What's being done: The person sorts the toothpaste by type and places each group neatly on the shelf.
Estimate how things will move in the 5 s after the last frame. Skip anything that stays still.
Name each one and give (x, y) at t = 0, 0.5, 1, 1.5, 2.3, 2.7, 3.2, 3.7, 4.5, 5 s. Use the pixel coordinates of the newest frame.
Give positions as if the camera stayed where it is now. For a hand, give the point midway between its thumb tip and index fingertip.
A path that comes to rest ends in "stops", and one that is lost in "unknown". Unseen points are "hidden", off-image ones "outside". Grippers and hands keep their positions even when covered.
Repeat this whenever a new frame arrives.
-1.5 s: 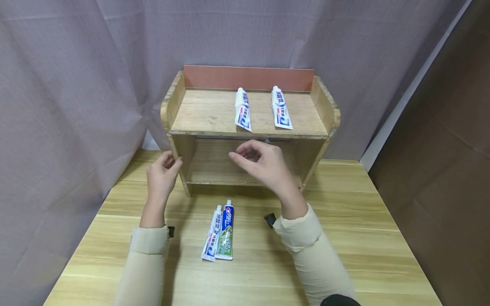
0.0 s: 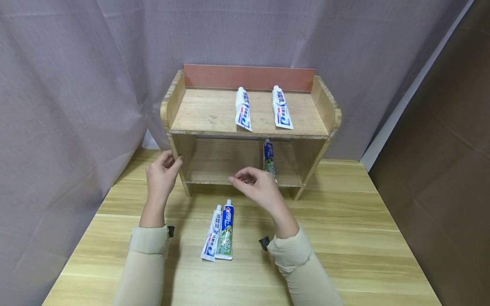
right hand: (242, 180) (240, 190) (236, 201) (236, 209) (236, 212) (237, 214) (239, 217) (238, 223) (237, 227) (237, 227)

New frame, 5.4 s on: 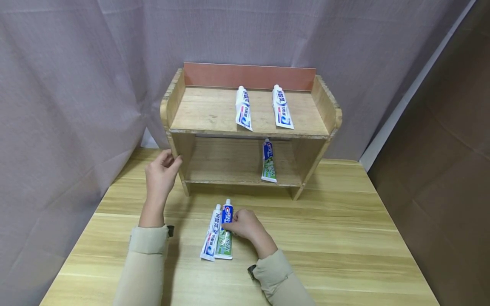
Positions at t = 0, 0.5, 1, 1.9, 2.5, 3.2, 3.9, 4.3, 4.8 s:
blue and green toothpaste tube: (226, 230) (228, 229) (228, 229) (231, 224) (232, 222) (233, 220) (233, 216) stops
right hand: (237, 227) (239, 226) (239, 226) (241, 222) (242, 219) (243, 218) (243, 215) (242, 211) (242, 209)

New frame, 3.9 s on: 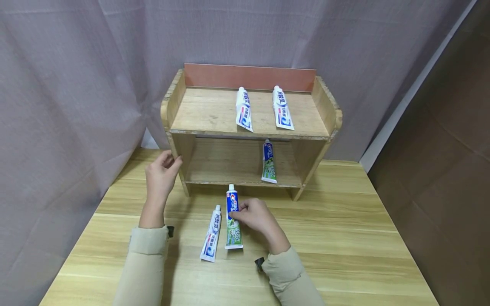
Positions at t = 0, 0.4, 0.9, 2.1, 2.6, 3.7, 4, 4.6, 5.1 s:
blue and green toothpaste tube: (233, 217) (233, 215) (233, 213) (232, 199) (232, 193) (236, 178) (238, 173) (238, 166) (238, 163)
right hand: (243, 215) (242, 212) (242, 210) (241, 197) (241, 191) (245, 177) (248, 172) (250, 165) (249, 161)

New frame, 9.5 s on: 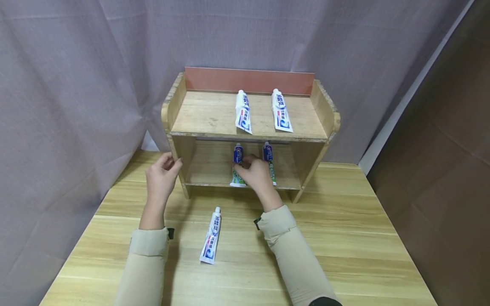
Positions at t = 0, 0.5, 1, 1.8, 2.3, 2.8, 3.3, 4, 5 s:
right hand: (247, 162) (246, 164) (246, 166) (246, 168) (246, 170) (247, 173) (247, 176) (247, 184) (238, 197)

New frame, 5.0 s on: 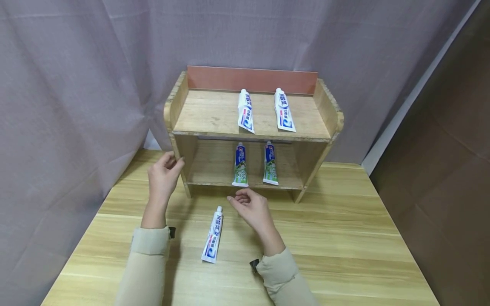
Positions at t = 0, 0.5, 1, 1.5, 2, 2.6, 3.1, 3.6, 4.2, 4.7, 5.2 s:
white toothpaste tube: (214, 235) (214, 235) (214, 235) (214, 235) (218, 233) (221, 231) (221, 232) (221, 232) (221, 229) (222, 224) (226, 215)
right hand: (240, 197) (233, 209) (228, 222) (225, 228) (227, 226) (229, 226) (229, 226) (228, 226) (227, 222) (229, 217) (233, 207)

